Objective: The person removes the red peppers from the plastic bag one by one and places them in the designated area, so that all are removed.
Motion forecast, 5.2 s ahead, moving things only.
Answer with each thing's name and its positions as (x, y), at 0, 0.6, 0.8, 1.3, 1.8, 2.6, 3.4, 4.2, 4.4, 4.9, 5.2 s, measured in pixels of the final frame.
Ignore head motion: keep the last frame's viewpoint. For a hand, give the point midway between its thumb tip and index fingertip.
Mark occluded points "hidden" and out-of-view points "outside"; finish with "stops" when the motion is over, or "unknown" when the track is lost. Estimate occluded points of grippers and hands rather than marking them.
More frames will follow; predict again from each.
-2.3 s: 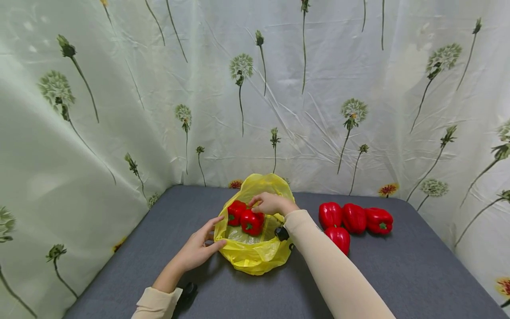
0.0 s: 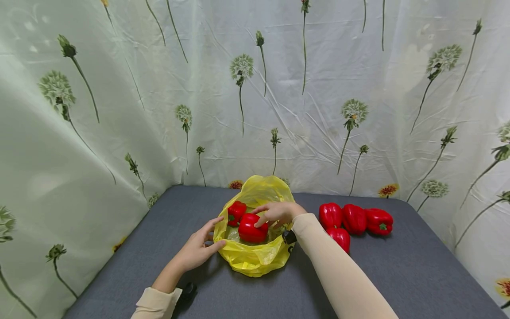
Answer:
red bell pepper: (253, 228) (252, 229) (252, 229) (253, 217) (255, 209) (267, 200) (279, 203) (298, 208) (305, 209) (317, 213) (325, 215)
right hand: (250, 222) (246, 225) (246, 224) (248, 212) (253, 202) (267, 194) (281, 195) (300, 200) (306, 202) (320, 207) (328, 209)

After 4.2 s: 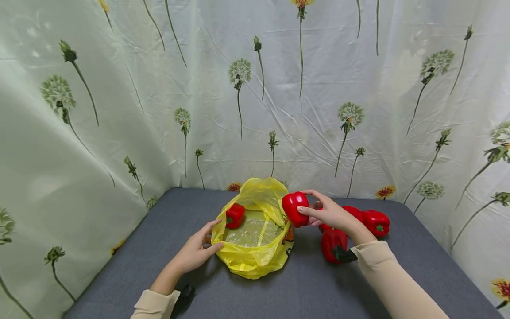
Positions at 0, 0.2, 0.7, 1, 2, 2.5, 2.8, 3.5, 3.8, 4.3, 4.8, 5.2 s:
red bell pepper: (296, 209) (302, 210) (315, 215) (322, 217) (347, 223) (353, 226) (357, 228) (361, 233) (362, 234) (362, 239) (362, 243) (362, 245)
right hand: (297, 202) (303, 204) (317, 208) (325, 210) (350, 217) (359, 222) (362, 223) (368, 227) (370, 229) (370, 233) (369, 236) (369, 239)

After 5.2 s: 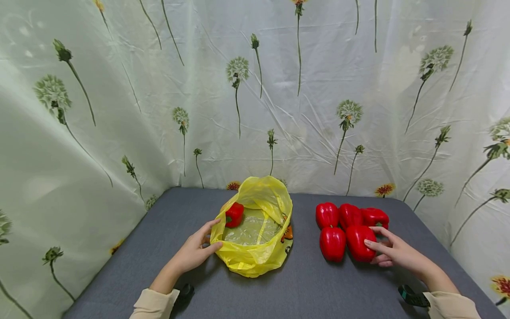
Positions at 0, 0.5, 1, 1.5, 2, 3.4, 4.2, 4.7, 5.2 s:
right hand: (368, 237) (368, 239) (368, 240) (368, 240) (371, 236) (292, 194) (250, 202) (242, 207) (234, 210)

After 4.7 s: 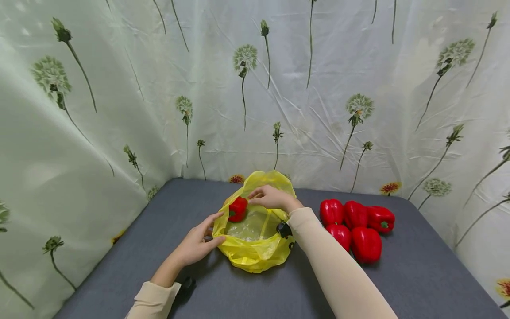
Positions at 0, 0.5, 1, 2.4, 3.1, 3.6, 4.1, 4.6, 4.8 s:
red bell pepper: (237, 209) (237, 209) (236, 211) (239, 216) (239, 221) (240, 221) (242, 222) stops
right hand: (246, 201) (238, 205) (234, 207) (235, 208) (235, 212) (234, 215) (237, 217) (241, 217) (242, 218)

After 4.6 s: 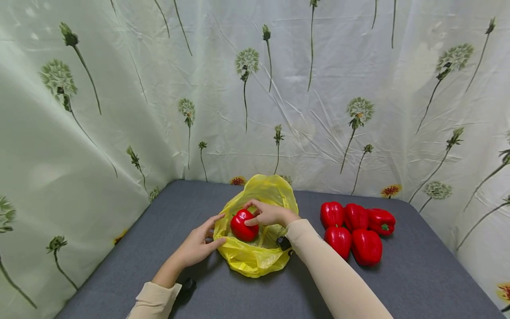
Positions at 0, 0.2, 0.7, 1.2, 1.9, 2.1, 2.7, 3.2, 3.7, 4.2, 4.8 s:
red bell pepper: (245, 225) (245, 225) (245, 226) (247, 225) (253, 216) (255, 212) (265, 206) (276, 202) (289, 202) (305, 202) (320, 202)
right hand: (242, 219) (243, 219) (242, 218) (243, 218) (251, 210) (253, 205) (264, 197) (276, 194) (290, 194) (306, 194) (324, 194)

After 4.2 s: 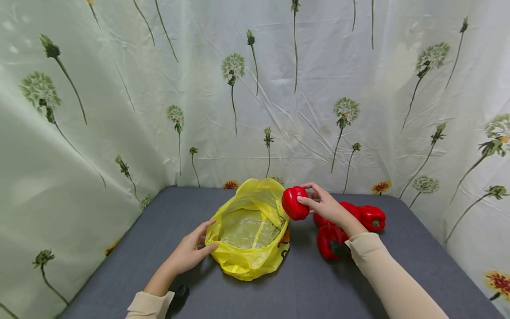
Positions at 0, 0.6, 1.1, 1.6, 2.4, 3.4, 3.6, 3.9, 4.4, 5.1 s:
red bell pepper: (296, 203) (311, 202) (330, 203) (345, 207) (366, 219) (384, 233) (386, 235) (390, 239) (391, 245) (388, 249)
right hand: (297, 195) (314, 193) (334, 193) (349, 199) (368, 210) (391, 224) (394, 228) (397, 230) (400, 237) (392, 240)

